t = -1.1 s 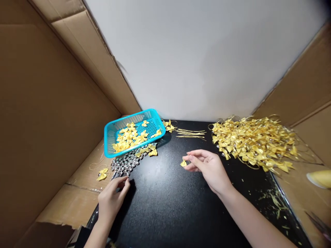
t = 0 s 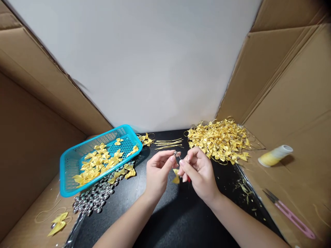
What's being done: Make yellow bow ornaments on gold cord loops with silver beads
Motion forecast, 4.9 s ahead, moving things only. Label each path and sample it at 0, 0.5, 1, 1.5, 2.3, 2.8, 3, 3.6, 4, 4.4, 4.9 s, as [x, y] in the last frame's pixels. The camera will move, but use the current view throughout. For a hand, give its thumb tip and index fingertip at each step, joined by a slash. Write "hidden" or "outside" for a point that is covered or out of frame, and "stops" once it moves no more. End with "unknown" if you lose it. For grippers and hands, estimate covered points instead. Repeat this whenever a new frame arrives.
yellow ribbon bow: [176, 176] [176, 181] [177, 185] [174, 169] [181, 181] [184, 176] [191, 179] [187, 177] [186, 172] [175, 158] [170, 154]
silver bell bead: [176, 153] [174, 159] hidden hidden [184, 184] hidden hidden hidden hidden hidden hidden
needle with yellow thread: [179, 158] [175, 161] [176, 173] [159, 160] [179, 170] [185, 166] [188, 167] [194, 161] [193, 159] [187, 153] [179, 156]
left hand: [175, 157]/[174, 153] [171, 157]/[171, 159] [173, 159]/[174, 160] [149, 149]/[149, 151] [170, 156]/[172, 152] [186, 168]/[187, 180] [188, 171]/[191, 181] [186, 172]/[195, 172] [187, 175]/[191, 174] [175, 161]/[177, 156] [172, 156]/[169, 157]
right hand: [180, 159]/[187, 163] [175, 159]/[179, 157] [170, 165]/[171, 161] [170, 175]/[168, 172] [175, 163]/[174, 166] [185, 157]/[185, 160] [186, 157]/[186, 161] [196, 146]/[194, 148] [207, 136]/[206, 137] [203, 139]/[204, 141] [185, 158]/[188, 165]

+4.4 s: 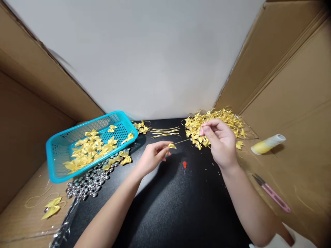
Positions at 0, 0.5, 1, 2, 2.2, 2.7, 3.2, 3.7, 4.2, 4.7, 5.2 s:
yellow ribbon bow: [172, 146] [167, 142] [171, 145] [173, 149] [172, 149] [172, 149] [172, 148] [171, 148] [172, 146] [178, 153] [180, 158]
silver bell bead: hidden hidden [178, 159] hidden hidden hidden hidden [171, 162] [170, 158] stops
needle with yellow thread: [186, 140] [176, 143] [175, 151] [175, 152] [175, 152] [175, 152] [173, 153] [172, 152] [171, 152] [181, 144] [190, 145]
left hand: [171, 148]/[173, 144] [169, 144]/[165, 144] [170, 146]/[169, 150] [175, 154]/[169, 154] [174, 153]/[169, 155] [174, 154]/[169, 155] [171, 157]/[172, 159] [167, 157]/[169, 156] [167, 153]/[170, 155] [173, 155]/[176, 159] [180, 160]/[182, 158]
right hand: [203, 126]/[203, 128] [183, 145]/[185, 152] [174, 149]/[179, 158] [178, 154]/[187, 164] [179, 154]/[187, 164] [178, 155]/[187, 164] [177, 153]/[181, 165] [173, 152]/[173, 162] [182, 139]/[181, 136] [182, 138]/[182, 141] [211, 118]/[212, 119]

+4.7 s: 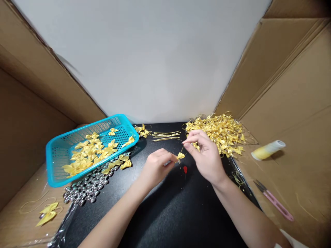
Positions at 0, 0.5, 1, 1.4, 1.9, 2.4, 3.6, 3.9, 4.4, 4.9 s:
yellow ribbon bow: [179, 157] [181, 162] [177, 161] [182, 157] [172, 154] [172, 152] [176, 151] [176, 152] [177, 151] [177, 155]
silver bell bead: [172, 162] [173, 161] [173, 161] [179, 161] [170, 156] [169, 153] [173, 153] [174, 153] [174, 153] hidden
needle with yellow thread: [183, 148] [193, 149] [189, 146] [190, 147] [185, 145] stops
left hand: [175, 159]/[178, 164] [181, 165]/[183, 163] [177, 153]/[180, 155] [180, 162]/[179, 159] [173, 148]/[168, 155] [172, 148]/[168, 148] [173, 150]/[173, 149] [176, 152]/[174, 148] [179, 156]/[176, 147] [179, 156]/[175, 151]
right hand: [184, 142]/[184, 146] [212, 123]/[213, 124] [208, 121]/[211, 123] [203, 123]/[205, 125] [202, 124]/[204, 126] [204, 123]/[207, 126] [209, 121]/[211, 124] [209, 121]/[211, 124] [207, 122]/[209, 125] [207, 122]/[209, 125]

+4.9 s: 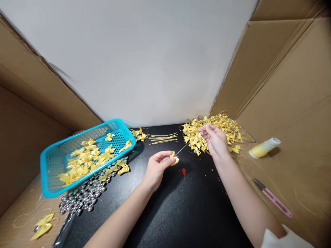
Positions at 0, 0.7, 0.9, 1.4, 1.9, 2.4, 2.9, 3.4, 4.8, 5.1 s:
yellow ribbon bow: [174, 158] [176, 178] [177, 183] [178, 197] [180, 200] [178, 200] [176, 209] stops
needle with yellow thread: [184, 147] [173, 170] [170, 173] [172, 177] [172, 181] [170, 184] stops
left hand: [177, 159]/[173, 154] [180, 202]/[179, 201] [177, 201]/[180, 197] [177, 206]/[185, 196] [178, 213]/[186, 202] [177, 214]/[185, 204] [163, 190]/[167, 183] [157, 158]/[156, 162] [161, 158]/[159, 159] [162, 160]/[159, 161]
right hand: [203, 124]/[205, 126] [168, 145]/[170, 146] [166, 145]/[167, 144] [167, 150]/[170, 150] [167, 150]/[170, 151] [162, 140]/[163, 136] [163, 137]/[163, 138] [168, 158]/[169, 159] [168, 160]/[172, 162] [170, 161]/[175, 162]

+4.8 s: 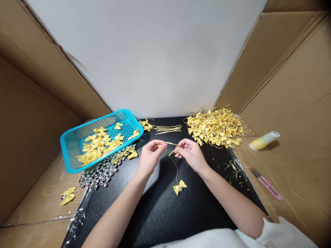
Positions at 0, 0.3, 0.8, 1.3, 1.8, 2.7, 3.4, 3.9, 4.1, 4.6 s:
yellow ribbon bow: [179, 187] [179, 187] [179, 187] [179, 187] [179, 187] [182, 186] [180, 180] [179, 161] stops
silver bell bead: [181, 189] [181, 189] [181, 189] [181, 189] [181, 189] [182, 189] [182, 183] [180, 164] [180, 164] hidden
gold cord piece: [171, 144] [172, 146] [174, 147] [173, 153] [173, 157] [185, 180] [182, 187] [182, 168] [182, 170] [180, 170]
needle with yellow thread: [176, 165] [176, 165] [176, 165] [176, 165] [176, 165] [176, 165] [176, 165] [173, 155] stops
left hand: [168, 144]/[166, 145] [169, 145]/[166, 147] [171, 148]/[167, 149] [172, 150]/[169, 150] [171, 152]/[169, 151] [178, 187]/[176, 182] [177, 181]/[178, 183] [181, 165]/[179, 165] [183, 166]/[180, 165] [180, 165]/[181, 166]
right hand: [174, 147]/[177, 148] [176, 147]/[181, 148] [178, 146]/[183, 147] [178, 149]/[181, 150] [174, 152]/[172, 151] [186, 176]/[185, 178] [185, 179]/[183, 183] [183, 161]/[183, 165] stops

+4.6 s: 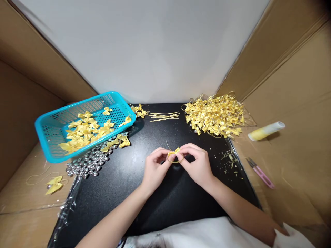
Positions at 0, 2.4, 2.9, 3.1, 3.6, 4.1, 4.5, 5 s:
yellow ribbon bow: [173, 152] [167, 169] [168, 173] [169, 173] [172, 178] [166, 162] [165, 151] [175, 156]
silver bell bead: hidden hidden hidden hidden hidden hidden [166, 156] [176, 161]
gold cord piece: [174, 161] [164, 176] [168, 181] [169, 179] [169, 170] [168, 161] [159, 145] [165, 152]
needle with yellow thread: [168, 145] [172, 155] [169, 158] [170, 160] [173, 169] [174, 192] [181, 173] [195, 155]
left hand: [175, 156]/[175, 156] [165, 172]/[165, 171] [167, 174]/[168, 174] [167, 173]/[169, 174] [169, 176]/[172, 177] [167, 158]/[165, 159] [166, 149]/[164, 150] [175, 153]/[173, 152]

